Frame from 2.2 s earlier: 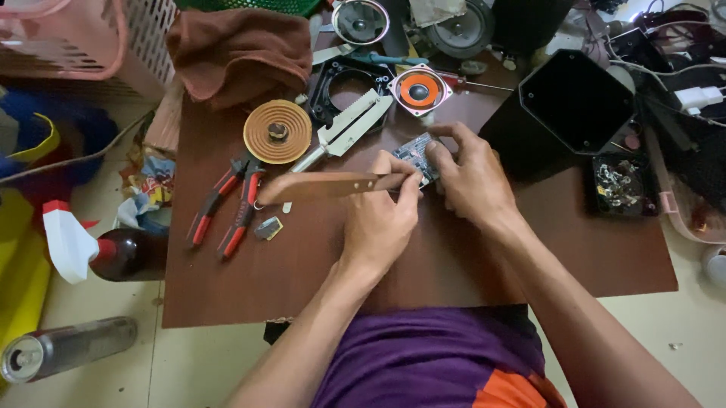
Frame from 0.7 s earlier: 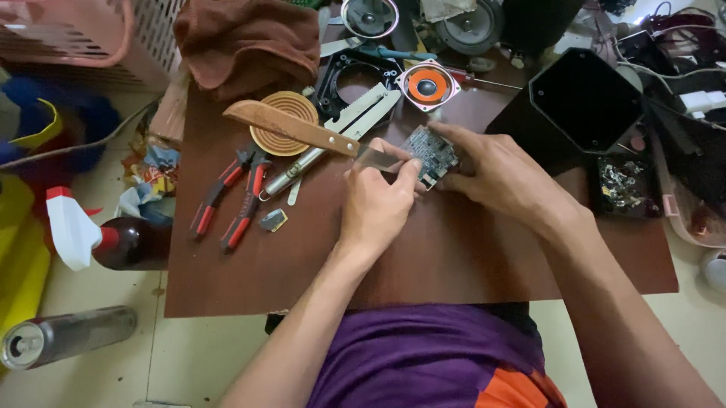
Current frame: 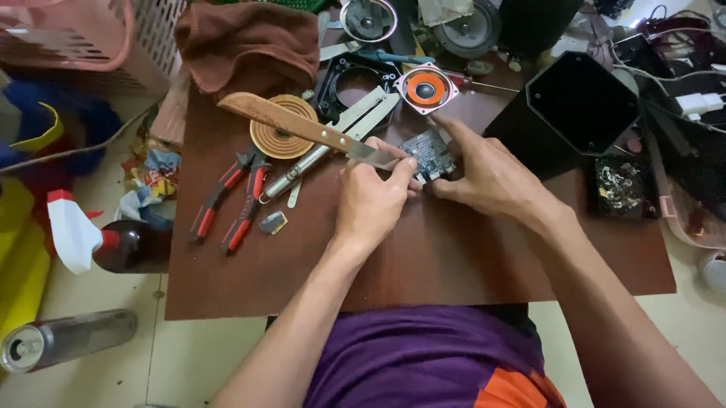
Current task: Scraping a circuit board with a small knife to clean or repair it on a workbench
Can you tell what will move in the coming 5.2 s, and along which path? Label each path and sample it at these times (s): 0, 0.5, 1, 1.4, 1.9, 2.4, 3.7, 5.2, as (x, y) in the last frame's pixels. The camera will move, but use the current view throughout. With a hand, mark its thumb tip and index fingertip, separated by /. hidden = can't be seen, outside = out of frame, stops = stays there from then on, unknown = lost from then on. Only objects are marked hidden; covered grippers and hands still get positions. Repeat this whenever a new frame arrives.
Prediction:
wooden-handled knife: (329, 137) (337, 170) (347, 197) (349, 199) (346, 205) (347, 208) (334, 170) (343, 180)
left hand: (413, 163)/(411, 161) (414, 174)/(411, 171) (410, 180)/(409, 179) (408, 176)/(407, 178) (412, 183)/(411, 183) (409, 181)/(406, 182) stops
right hand: (432, 191)/(430, 118) (412, 195)/(413, 133) (412, 195)/(413, 134) (413, 194)/(413, 136) (411, 198)/(412, 138) (416, 197)/(414, 138) (414, 197)/(413, 128) (410, 192)/(411, 131)

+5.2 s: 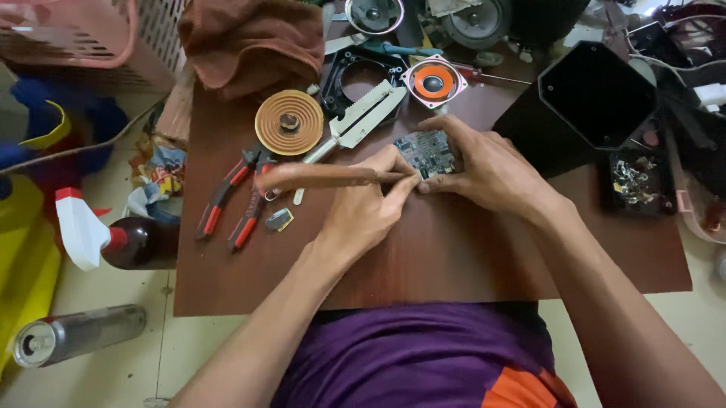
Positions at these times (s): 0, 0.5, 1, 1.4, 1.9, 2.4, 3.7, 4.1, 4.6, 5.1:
wooden-handled knife: (349, 177) (349, 181) (351, 177) (350, 178) (351, 175) (351, 183) (350, 181) (352, 186) (384, 250) (351, 192)
right hand: (418, 189)/(418, 126) (421, 189)/(421, 125) (421, 189)/(420, 127) (420, 189)/(419, 126) (421, 190)/(418, 128) (418, 188)/(419, 125) (420, 188)/(417, 128) (421, 188)/(416, 126) (426, 176)/(413, 131) (422, 182)/(414, 126)

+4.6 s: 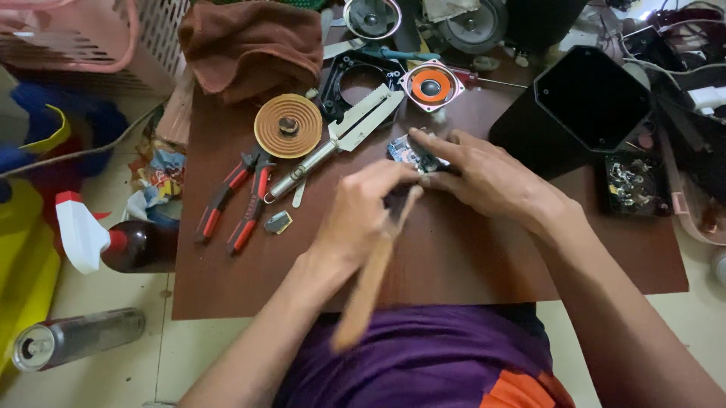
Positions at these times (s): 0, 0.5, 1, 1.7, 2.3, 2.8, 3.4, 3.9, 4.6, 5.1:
wooden-handled knife: (382, 252) (349, 194) (318, 174) (320, 173) (295, 162) (295, 155) (314, 155) (313, 153) (344, 156) (342, 153)
small blue circuit board: (416, 155) (420, 156) (419, 152) (425, 152) (418, 149) (431, 146) (447, 141) (453, 134) (438, 143) (436, 148)
left hand: (419, 185)/(422, 180) (412, 181)/(413, 179) (390, 174)/(392, 170) (402, 175)/(399, 172) (391, 155)/(388, 155) (391, 156)/(388, 155) (406, 163)/(400, 162) (401, 159)/(399, 157) (431, 171)/(432, 157) (428, 174)/(428, 163)
right hand: (423, 178)/(410, 134) (420, 184)/(411, 129) (415, 180)/(421, 116) (422, 172)/(439, 130) (388, 146)/(435, 119) (426, 156)/(446, 129) (426, 166)/(437, 124) (434, 155)/(449, 115) (441, 140)/(436, 124) (427, 146)/(421, 122)

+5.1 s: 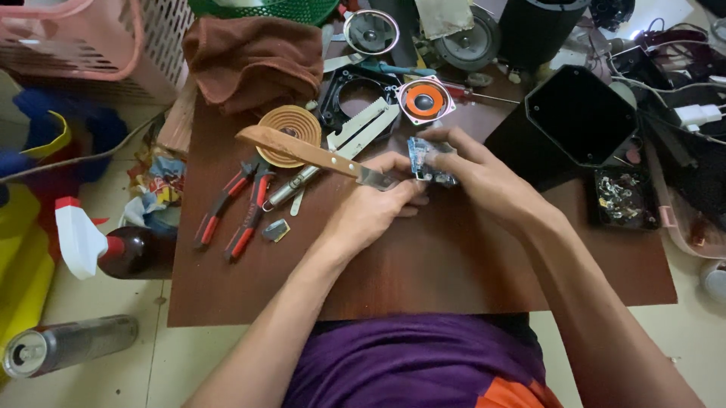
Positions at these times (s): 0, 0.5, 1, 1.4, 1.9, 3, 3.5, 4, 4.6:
wooden-handled knife: (340, 164) (305, 193) (332, 207) (357, 219) (343, 224) (335, 227) (325, 217) (319, 200) (323, 203)
small blue circuit board: (431, 161) (423, 179) (424, 176) (424, 178) (425, 177) (421, 173) stops
left hand: (424, 185)/(424, 175) (398, 176)/(387, 175) (397, 197)/(405, 188) (403, 203)/(409, 200) (405, 204)/(408, 201) (402, 197)/(403, 197) (396, 195)/(398, 193) stops
right hand: (423, 159)/(417, 135) (410, 213)/(415, 152) (416, 214)/(418, 145) (414, 215)/(414, 149) (417, 215)/(419, 146) (410, 207)/(409, 137) (406, 208)/(409, 144) (410, 206)/(412, 147) (406, 206)/(408, 142)

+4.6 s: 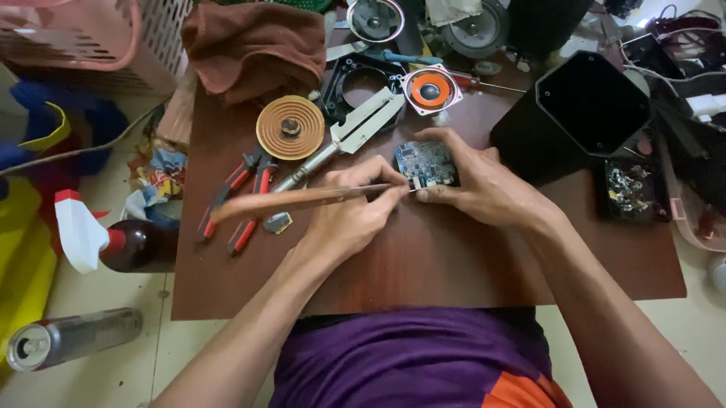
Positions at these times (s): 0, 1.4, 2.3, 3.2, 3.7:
wooden-handled knife: (327, 196) (342, 213) (345, 229) (340, 228) (347, 234)
left hand: (401, 187)/(406, 181) (407, 194)/(411, 194) (408, 200)/(407, 200) (406, 194)/(406, 193) (410, 199)/(411, 200)

